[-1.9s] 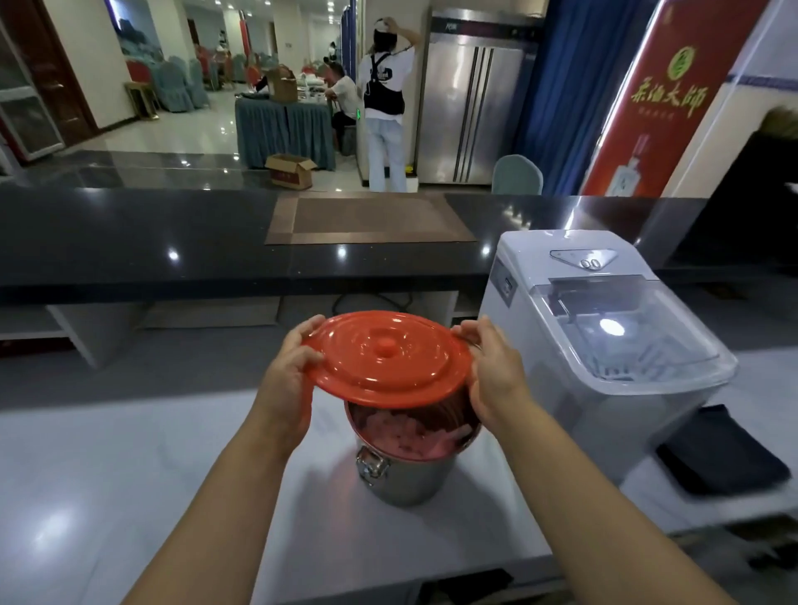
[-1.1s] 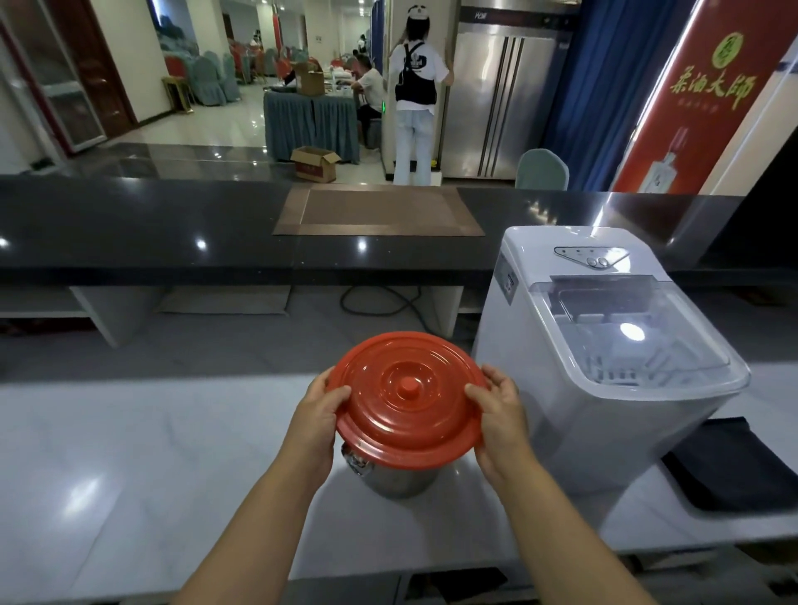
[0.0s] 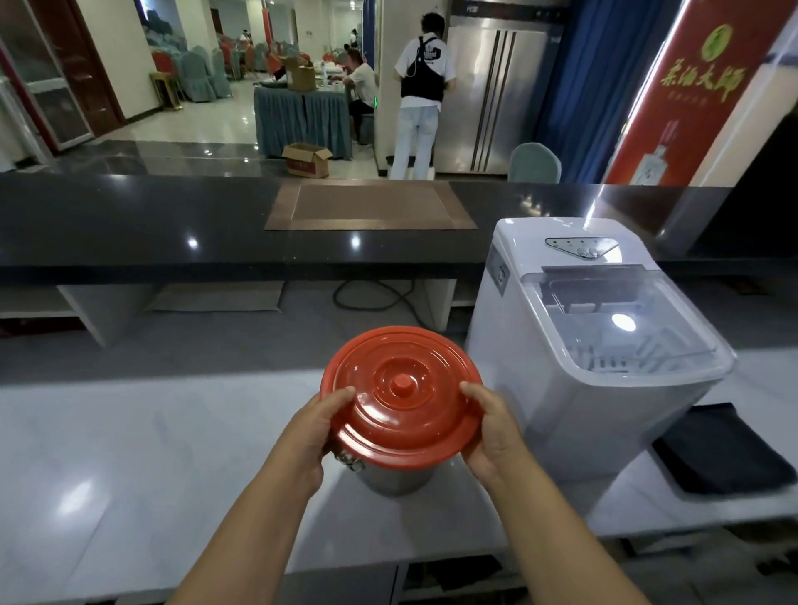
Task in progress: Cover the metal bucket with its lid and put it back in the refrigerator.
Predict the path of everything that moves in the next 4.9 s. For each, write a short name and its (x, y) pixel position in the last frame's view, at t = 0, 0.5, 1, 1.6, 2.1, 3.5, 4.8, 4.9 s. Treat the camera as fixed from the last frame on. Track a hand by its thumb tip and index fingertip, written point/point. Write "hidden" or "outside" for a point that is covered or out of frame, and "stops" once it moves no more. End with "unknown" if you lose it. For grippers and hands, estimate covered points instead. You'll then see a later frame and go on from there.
red plastic lid: (401, 394) (410, 430) (531, 526) outside outside outside outside outside
metal bucket: (395, 472) (364, 522) outside outside outside outside outside outside
left hand: (357, 387)/(357, 390) (354, 413)/(358, 418) (472, 492)/(471, 497) outside outside outside outside outside
right hand: (451, 386)/(439, 376) (459, 447)/(454, 425) (606, 587)/(599, 556) outside outside outside outside outside

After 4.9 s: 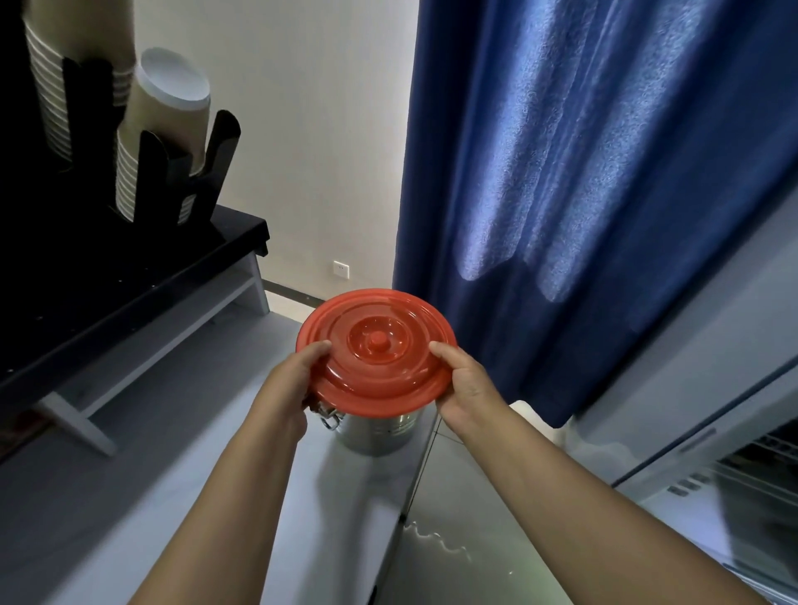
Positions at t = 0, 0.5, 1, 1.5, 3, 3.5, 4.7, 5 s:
glass refrigerator door: (742, 499) (742, 499) (742, 499) (742, 499) outside outside outside outside
left hand: (333, 343)/(333, 358) (323, 317)/(315, 316) (417, 327)/(390, 299) (576, 327)/(554, 304) outside outside unknown
right hand: (423, 346)/(419, 335) (459, 339)/(452, 339) (496, 349)/(488, 338) (606, 350)/(591, 341) outside outside unknown

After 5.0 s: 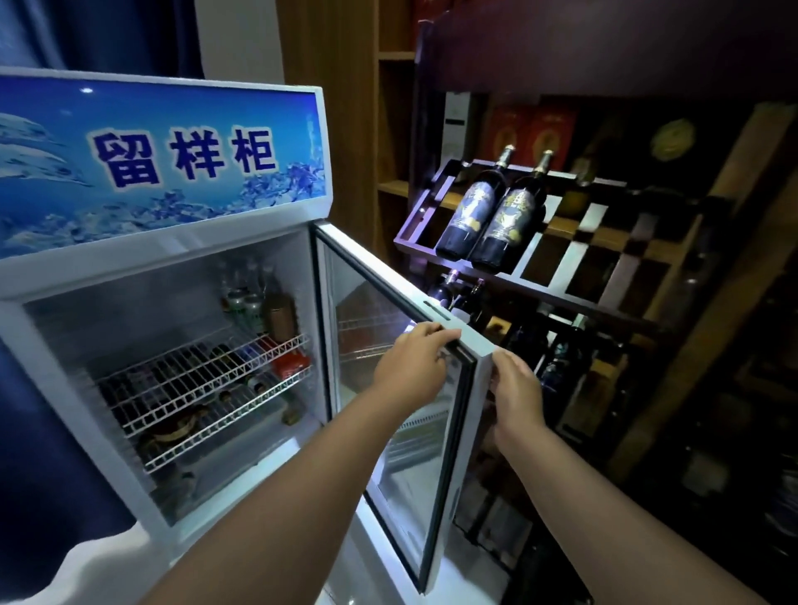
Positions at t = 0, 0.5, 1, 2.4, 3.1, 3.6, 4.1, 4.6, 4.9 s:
red plastic lid: hidden hidden hidden hidden hidden hidden outside outside (102, 379)
metal bucket: hidden hidden hidden hidden hidden hidden outside outside (118, 443)
glass refrigerator door: (389, 418) (400, 393) (393, 383) stops
left hand: (434, 353)/(459, 325) (465, 346)/(480, 313) (365, 384)/(374, 362) unknown
right hand: (494, 352)/(481, 346) (521, 369)/(517, 353) (403, 382)/(393, 376) unknown

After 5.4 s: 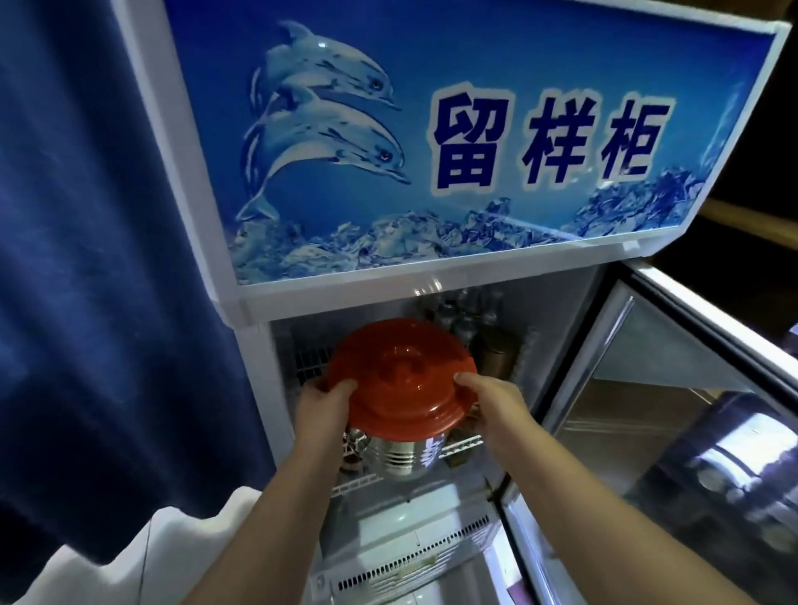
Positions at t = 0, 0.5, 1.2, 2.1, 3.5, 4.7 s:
red plastic lid: (400, 377) (393, 338) (387, 340) (381, 332) stops
metal bucket: (400, 450) (393, 399) (390, 396) (384, 392) stops
glass refrigerator door: (667, 462) (667, 462) (667, 462) (667, 462) outside (432, 480)
left hand: (354, 378)/(336, 373) (363, 348)/(344, 350) (372, 350)/(349, 337) (433, 406)/(424, 400) outside (270, 415)/(238, 387)
right hand: (452, 381)/(454, 384) (433, 344)/(437, 344) (422, 339)/(429, 345) (519, 385)/(516, 382) outside (373, 423)/(404, 362)

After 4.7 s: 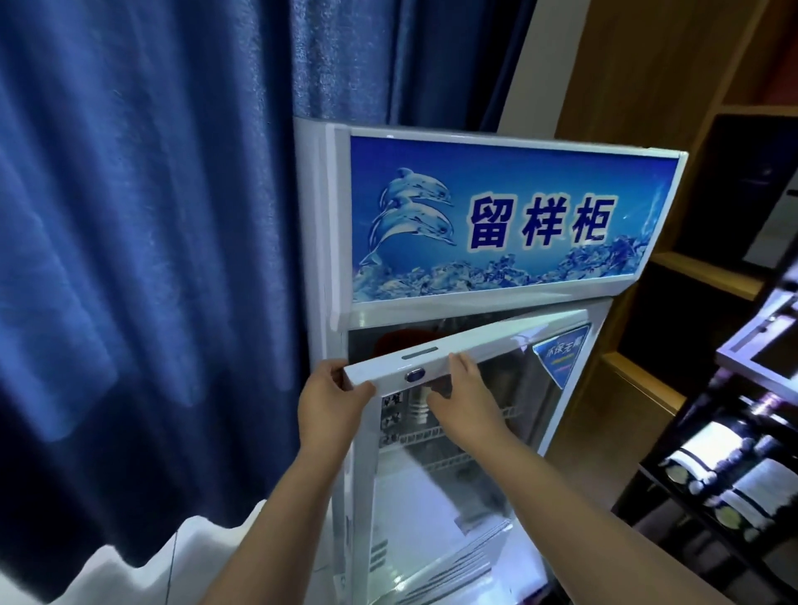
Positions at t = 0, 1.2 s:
glass refrigerator door: (455, 462) (446, 438)
left hand: (372, 381)/(353, 364) (344, 341)/(331, 342)
right hand: (431, 390)/(447, 356) (413, 377)/(408, 357)

